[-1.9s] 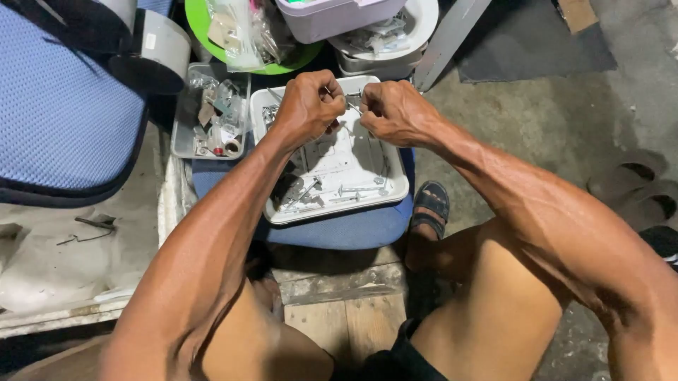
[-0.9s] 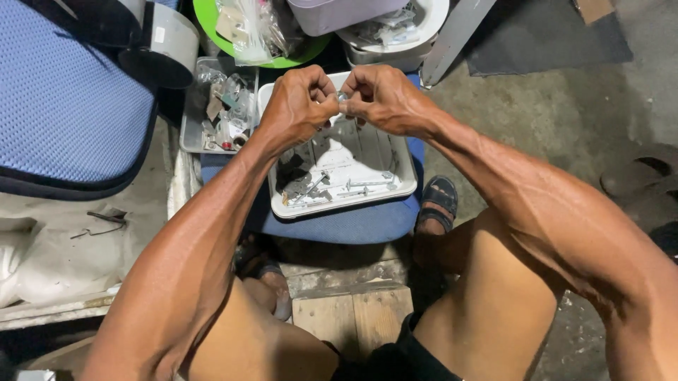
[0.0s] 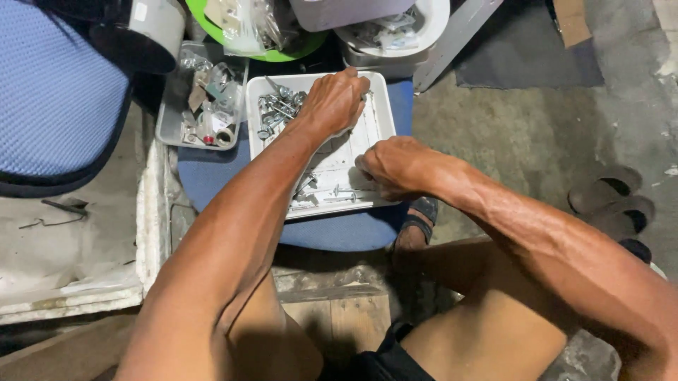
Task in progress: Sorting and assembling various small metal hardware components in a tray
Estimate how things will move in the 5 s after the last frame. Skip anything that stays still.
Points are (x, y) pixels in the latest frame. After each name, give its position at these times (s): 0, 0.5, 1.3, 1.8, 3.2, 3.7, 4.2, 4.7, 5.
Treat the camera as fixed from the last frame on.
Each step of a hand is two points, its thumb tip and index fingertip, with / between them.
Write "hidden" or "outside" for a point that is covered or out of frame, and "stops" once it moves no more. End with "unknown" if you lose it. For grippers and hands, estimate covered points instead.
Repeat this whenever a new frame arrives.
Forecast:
silver roofing nail: hidden hidden hidden hidden hidden hidden hidden (348, 101) (363, 71)
left hand: (360, 102)/(353, 98) (352, 93)/(353, 92) (360, 86)/(356, 95) (353, 102)/(356, 104) (325, 157)/(319, 158) (371, 180)/(357, 178) (381, 194)/(381, 182) (344, 93)/(342, 94) (348, 75)/(352, 75)
right hand: (380, 176)/(381, 172) (393, 150)/(397, 152) (392, 114)/(387, 123) (382, 116)/(376, 126) (357, 111)/(358, 121) (363, 131)/(354, 115) (365, 106)/(367, 110) (354, 104)/(353, 89) (374, 69)/(373, 74)

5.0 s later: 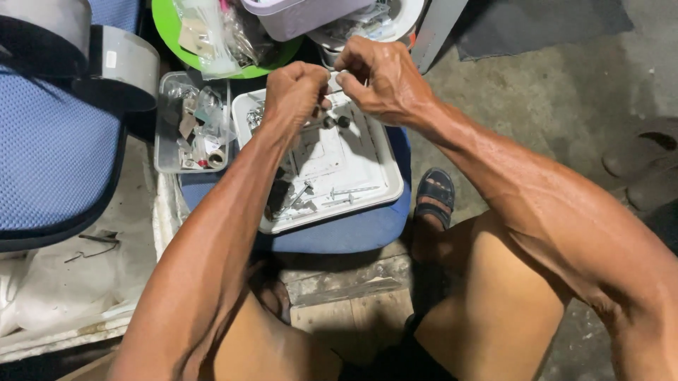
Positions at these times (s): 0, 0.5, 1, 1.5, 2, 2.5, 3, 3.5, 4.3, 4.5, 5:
silver roofing nail: (335, 74) (348, 87) (330, 95) (325, 99) (319, 96) hidden hidden hidden hidden hidden hidden
dark round washer: (328, 123) (328, 123) (328, 123) (328, 123) (328, 123) (328, 123) hidden hidden (325, 94) (321, 96) hidden
silver roofing nail: hidden hidden hidden hidden hidden (327, 104) (335, 96) (344, 88) (329, 95) (327, 98) hidden
left hand: (325, 79)/(329, 79) (322, 110)/(323, 105) (316, 90)/(317, 90) (317, 98)/(314, 97) (315, 94)/(314, 94) (257, 108)/(268, 99) (317, 126)/(317, 136) (346, 121)/(343, 115) (319, 95)/(325, 92) (315, 92)/(320, 90) (308, 110)/(315, 110)
right hand: (345, 70)/(346, 75) (357, 85)/(356, 90) (342, 94)/(338, 98) (338, 102)/(335, 107) (324, 96)/(323, 97) (323, 85)/(324, 92) (358, 87)/(358, 99) (353, 93)/(359, 89) (343, 102)/(346, 104) (342, 102)/(346, 105) (357, 101)/(356, 104)

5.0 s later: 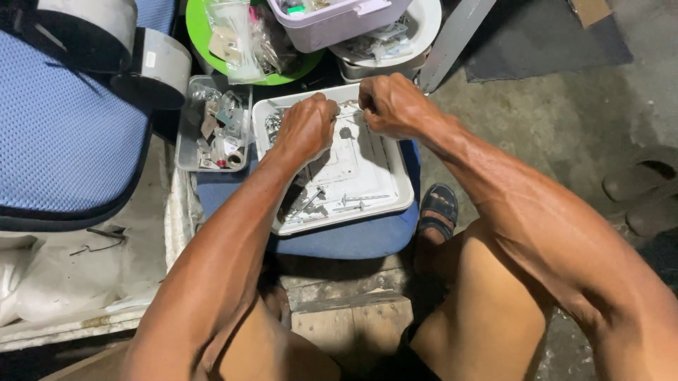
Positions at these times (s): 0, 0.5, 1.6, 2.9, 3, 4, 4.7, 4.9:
bunch of roofing nails with washers: (273, 127) (273, 127) (273, 127) (273, 127) (273, 127) (273, 127) (296, 126) (302, 126)
dark round washer: (345, 132) (345, 132) (345, 132) hidden hidden (329, 130) (326, 116) (322, 120)
silver roofing nail: (364, 198) (364, 198) (364, 198) hidden hidden (342, 135) (332, 117) (324, 121)
left hand: (324, 120)/(331, 120) (341, 105)/(344, 109) (331, 105)/(338, 108) (345, 140)/(345, 134) (343, 132)/(343, 132) (331, 127)/(333, 129) (323, 108)/(328, 113) (313, 116)/(323, 113)
right hand: (373, 113)/(371, 116) (379, 118)/(373, 118) (347, 107)/(344, 100) (364, 204)/(360, 208) (363, 210)/(363, 206) (357, 142)/(360, 145) (328, 125)/(334, 104) (328, 124)/(337, 118)

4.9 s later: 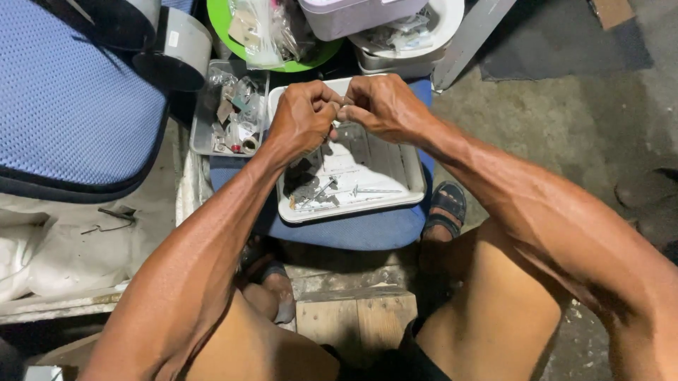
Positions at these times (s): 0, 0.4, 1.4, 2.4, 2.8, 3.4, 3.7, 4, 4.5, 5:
bunch of roofing nails with washers: (317, 115) (323, 115) (374, 176) stops
left hand: (330, 105)/(340, 103) (311, 125)/(312, 103) (344, 126)/(357, 125) (342, 141)/(342, 135) (361, 126)/(360, 128) (297, 146)/(297, 142) (361, 151)/(355, 153) (338, 171)/(331, 165) (379, 140)/(374, 139) (369, 132)/(367, 133)
right hand: (345, 114)/(353, 108) (337, 102)/(334, 95) (395, 139)/(387, 137) (394, 132)/(393, 131) (383, 143)/(385, 145) (389, 183)/(383, 166) (402, 150)/(396, 151) (397, 165)/(383, 162) (403, 128)/(402, 130) (391, 123)/(386, 121)

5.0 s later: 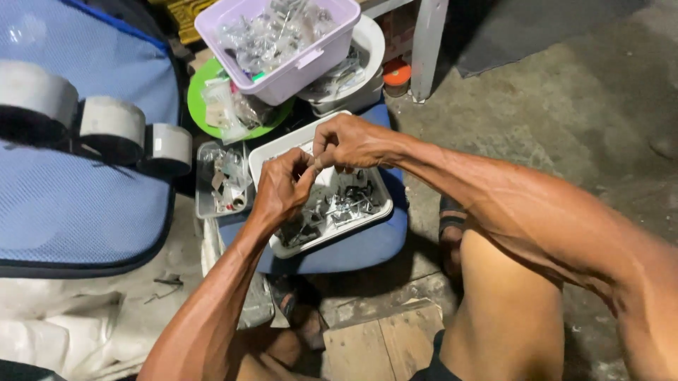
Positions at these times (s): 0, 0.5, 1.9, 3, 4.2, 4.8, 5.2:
silver roofing nail: hidden (292, 160) (326, 166) (326, 156) (301, 152) (322, 148) (322, 148)
left hand: (314, 171)/(312, 172) (303, 164)/(295, 158) (327, 173)/(328, 169) (323, 169)/(327, 171) (316, 160)/(311, 144) (293, 166)/(292, 156) (310, 184)/(312, 181)
right hand: (320, 161)/(317, 160) (295, 156)/(300, 158) (331, 162)/(327, 161) (328, 160)/(325, 156) (306, 152)/(306, 154) (347, 143)/(345, 138) (349, 191)/(350, 193)

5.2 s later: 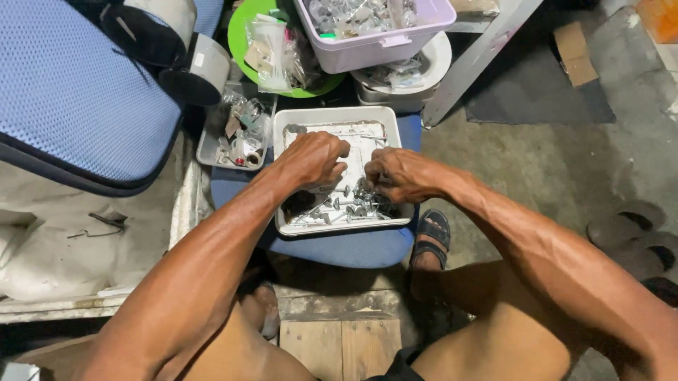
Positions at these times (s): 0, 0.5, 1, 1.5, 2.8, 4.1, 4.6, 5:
silver roofing nail: hidden (372, 148) (368, 153) (362, 139) hidden hidden hidden hidden
left hand: (337, 167)/(337, 164) (355, 159)/(353, 163) (360, 162)/(363, 164) (370, 146)/(371, 141) (327, 155)/(327, 149) (358, 126)/(362, 127) (354, 126)/(360, 129) (360, 125)/(357, 120)
right hand: (379, 189)/(378, 191) (383, 146)/(379, 138) (370, 155)/(365, 147) (373, 140)/(373, 138) (392, 199)/(401, 201) (372, 120)/(372, 112) (367, 116)/(363, 110) (370, 130)/(367, 123)

